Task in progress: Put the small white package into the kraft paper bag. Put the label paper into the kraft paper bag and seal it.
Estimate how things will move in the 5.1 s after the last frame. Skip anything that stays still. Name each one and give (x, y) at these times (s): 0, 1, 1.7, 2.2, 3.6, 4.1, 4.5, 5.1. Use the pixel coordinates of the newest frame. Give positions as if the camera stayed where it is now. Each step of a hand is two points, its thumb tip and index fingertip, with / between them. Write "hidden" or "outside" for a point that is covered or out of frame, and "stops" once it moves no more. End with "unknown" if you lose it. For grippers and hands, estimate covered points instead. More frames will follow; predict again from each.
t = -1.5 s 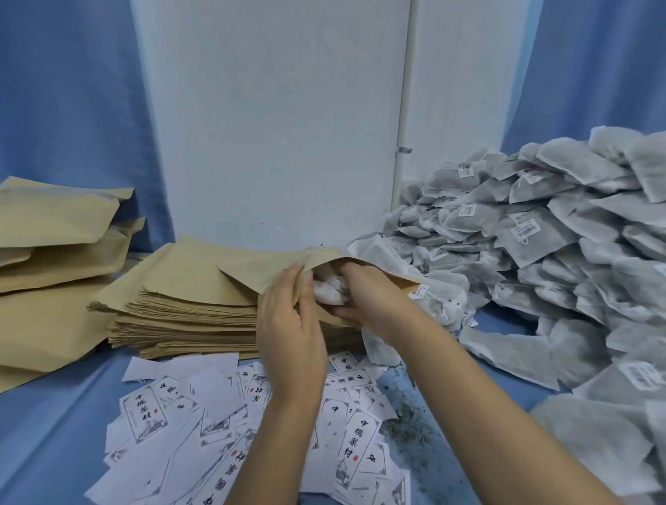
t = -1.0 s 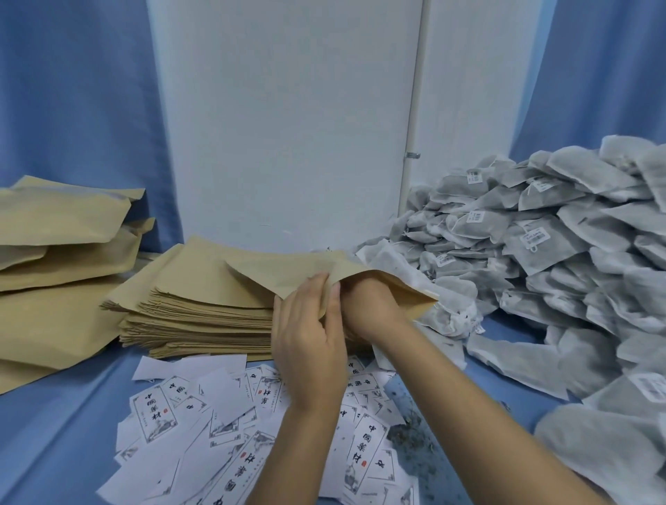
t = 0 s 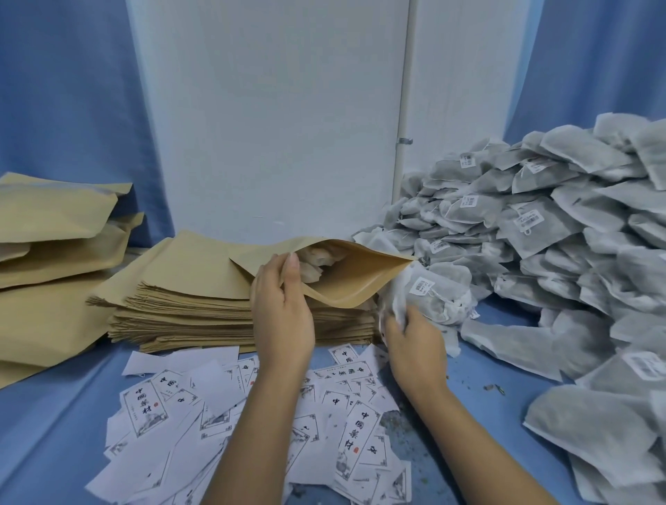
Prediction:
kraft paper bag: (317, 269) (312, 262) (298, 269) (301, 269) stops
small white package: (398, 297) (342, 258) (309, 282) (307, 271) (299, 272) (299, 273) (298, 272) hidden
printed white paper label: hidden hidden hidden (310, 393) (306, 394) (300, 375) (291, 352) (300, 291)
left hand: (286, 256)/(309, 268) (304, 270)/(306, 261) (283, 282)/(286, 268) (272, 287)/(275, 283) (252, 283)/(259, 277) (249, 284)/(256, 279) (247, 282)/(254, 277) (259, 283)/(266, 278)
right hand: (390, 313)/(392, 325) (347, 252)/(349, 241) (324, 275)/(319, 281) (306, 316)/(292, 326) (301, 383)/(314, 371) (301, 351)/(304, 356) (304, 318)/(307, 319) (321, 285)/(321, 289)

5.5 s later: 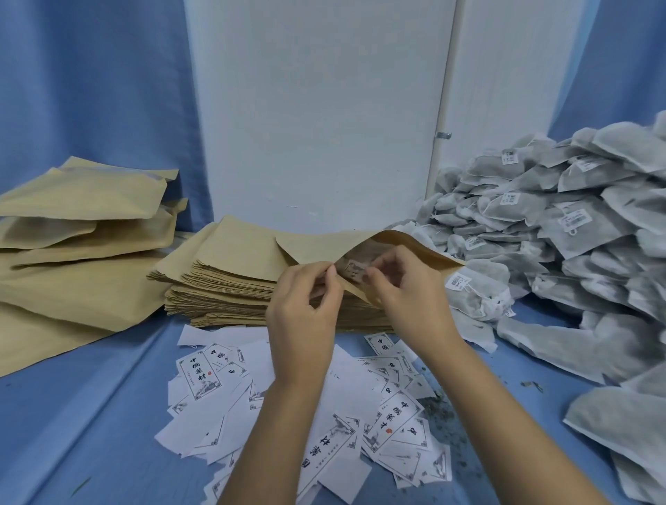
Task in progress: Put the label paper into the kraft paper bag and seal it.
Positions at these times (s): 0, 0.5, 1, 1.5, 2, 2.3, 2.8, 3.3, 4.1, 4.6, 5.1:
kraft paper bag: (356, 260) (361, 261) (361, 262) (362, 263) (360, 263) (359, 264) (359, 264) (356, 262) (358, 267) (355, 268) (327, 269)
left hand: (327, 271)/(330, 266) (347, 278)/(350, 276) (322, 258)/(350, 281) (353, 291)/(357, 309) (351, 296)/(347, 308) (351, 295)/(347, 308) (352, 300)/(338, 309) (345, 300)/(331, 306) (349, 295)/(347, 304) (341, 291)/(339, 300) (334, 297)/(332, 309)
right hand: (370, 269)/(371, 272) (369, 283)/(364, 290) (344, 267)/(339, 307) (352, 291)/(358, 307) (359, 297)/(361, 304) (359, 289)/(368, 313) (367, 296)/(379, 308) (373, 297)/(380, 308) (373, 296)/(371, 305) (388, 297)/(393, 303) (360, 298)/(369, 312)

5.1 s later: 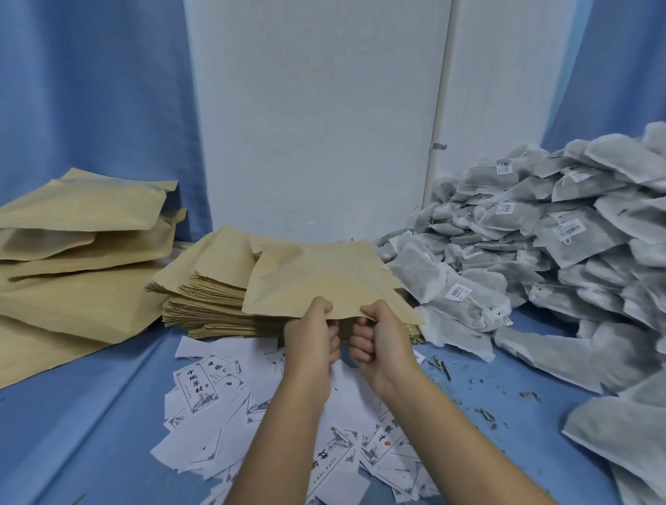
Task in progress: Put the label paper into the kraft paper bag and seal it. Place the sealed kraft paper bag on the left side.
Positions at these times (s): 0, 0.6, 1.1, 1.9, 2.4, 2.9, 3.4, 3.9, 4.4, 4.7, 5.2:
kraft paper bag: (325, 280) (307, 278) (290, 276) (316, 279) (330, 280) (344, 281) (340, 280) (312, 281) (298, 282) (275, 278) (63, 159)
left hand: (332, 307)/(330, 320) (327, 302)/(329, 318) (337, 312)/(331, 325) (339, 304)/(349, 335) (347, 309)/(345, 331) (340, 304)/(348, 330) (307, 305)/(307, 320) (251, 303)/(252, 306) (222, 288)/(229, 286) (201, 286)/(214, 274) (7, 196)/(10, 195)
right hand: (358, 309)/(366, 322) (368, 308)/(374, 322) (341, 315)/(348, 327) (350, 310)/(353, 332) (351, 310)/(354, 327) (345, 307)/(349, 325) (356, 309)/(366, 319) (360, 312)/(365, 321) (360, 310)/(354, 315) (344, 316)/(341, 311) (176, 206)/(177, 209)

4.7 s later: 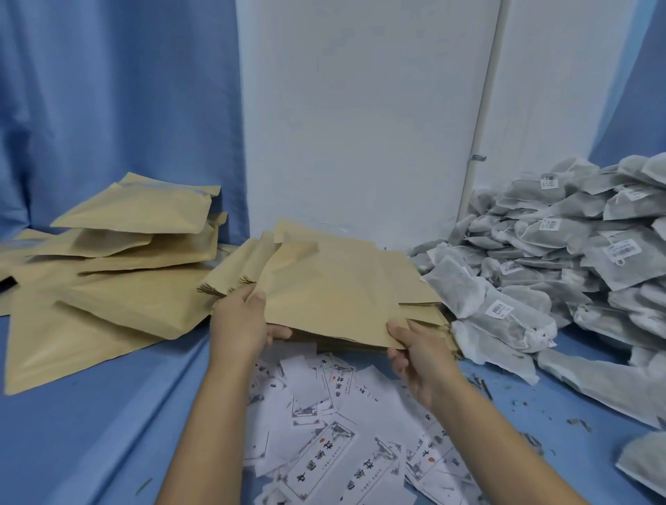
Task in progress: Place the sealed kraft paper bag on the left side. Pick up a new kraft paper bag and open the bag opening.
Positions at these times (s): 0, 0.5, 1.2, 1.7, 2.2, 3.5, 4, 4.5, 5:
kraft paper bag: (328, 288) (141, 170) outside hidden hidden hidden hidden hidden hidden
kraft paper bag: (401, 279) (401, 279) (356, 278) (357, 274) (318, 267) (349, 288) stops
left hand: (251, 291)/(262, 280) (88, 201)/(88, 200) (218, 236)/(223, 226) (271, 326)/(282, 313) (283, 272)/(287, 235) (370, 324)/(374, 321) (371, 325)/(376, 327) (366, 370)/(378, 348) (299, 326)/(310, 282)
right hand: (385, 327)/(380, 322) (228, 213)/(227, 215) (296, 273)/(300, 259) (355, 295)/(342, 291) (389, 330)/(364, 287) (374, 340)/(378, 334) (377, 339)/(395, 337) (381, 333)/(380, 326) (413, 318)/(407, 314)

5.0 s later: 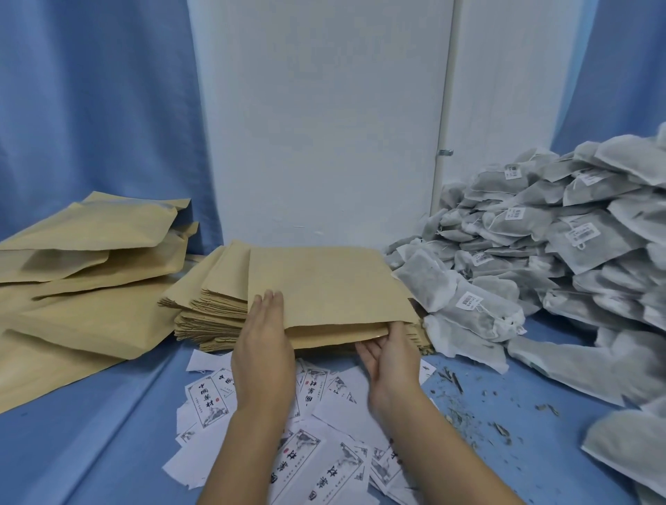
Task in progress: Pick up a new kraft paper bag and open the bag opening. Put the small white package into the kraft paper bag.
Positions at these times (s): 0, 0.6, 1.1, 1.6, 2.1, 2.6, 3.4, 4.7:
kraft paper bag: (325, 292) (295, 248) (313, 286) (320, 289) (321, 285) (332, 290) (365, 266) (380, 278)
bunch of small white packages: (428, 279) (428, 279) (428, 279) (428, 279) (428, 279) (428, 279) (454, 290) (461, 317)
left hand: (263, 334)/(273, 288) (308, 298)/(330, 300) (309, 339)/(315, 327) (262, 314)/(241, 279) (304, 297)/(297, 272) (294, 293)/(291, 286) (306, 263)/(306, 260) (320, 272)/(314, 263)
right hand: (382, 316)/(375, 313) (341, 316)/(305, 269) (360, 315)/(335, 274) (379, 319)/(380, 285) (368, 292)/(377, 273) (419, 276)/(395, 272) (425, 309)/(432, 282) (466, 310)/(474, 293)

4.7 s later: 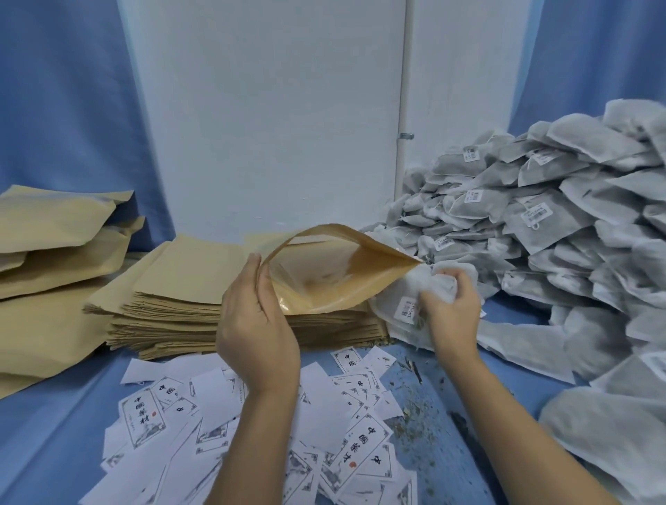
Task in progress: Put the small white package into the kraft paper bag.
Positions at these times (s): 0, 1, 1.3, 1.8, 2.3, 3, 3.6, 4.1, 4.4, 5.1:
kraft paper bag: (328, 269) (294, 270) (309, 272) (321, 271) (335, 270) (347, 271) (333, 268) (325, 267) (325, 268) (336, 271)
bunch of small white packages: (418, 304) (328, 279) (329, 276) (338, 271) (349, 269) (364, 271) (354, 271) (356, 272) hidden hidden
bunch of small white packages: hidden (445, 295) (445, 295) (444, 298) (467, 289) (425, 329) (405, 343) (414, 313) (393, 293) (374, 297)
left hand: (258, 265)/(256, 256) (293, 273)/(285, 264) (297, 274)/(290, 264) (302, 270)/(292, 259) (307, 267)/(301, 256) (322, 270)/(317, 262) (312, 276)/(306, 266) (319, 282)/(313, 271) (331, 291)/(325, 284) (350, 292)/(343, 287)
right hand: (423, 296)/(430, 279) (344, 291)/(324, 266) (364, 280)/(342, 287) (412, 336)/(413, 309) (476, 299)/(470, 309) (430, 313)/(437, 329) (419, 327)/(431, 286) (418, 303)/(403, 296) (421, 289)/(404, 285) (376, 285)/(373, 286)

